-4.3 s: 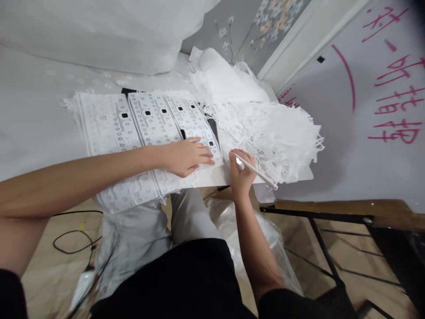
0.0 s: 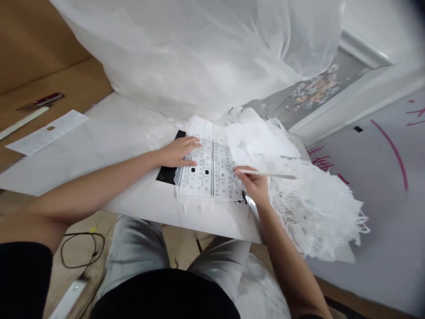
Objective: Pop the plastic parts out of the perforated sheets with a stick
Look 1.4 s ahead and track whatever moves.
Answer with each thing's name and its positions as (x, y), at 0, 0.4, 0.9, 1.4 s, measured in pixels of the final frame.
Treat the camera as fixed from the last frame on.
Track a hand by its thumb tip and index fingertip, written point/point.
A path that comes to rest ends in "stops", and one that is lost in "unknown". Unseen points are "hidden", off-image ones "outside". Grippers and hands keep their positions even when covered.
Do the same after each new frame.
thin white stick: (266, 174) (250, 173) (250, 173) (241, 184)
right hand: (236, 171)/(233, 169) (228, 175)/(226, 174) stops

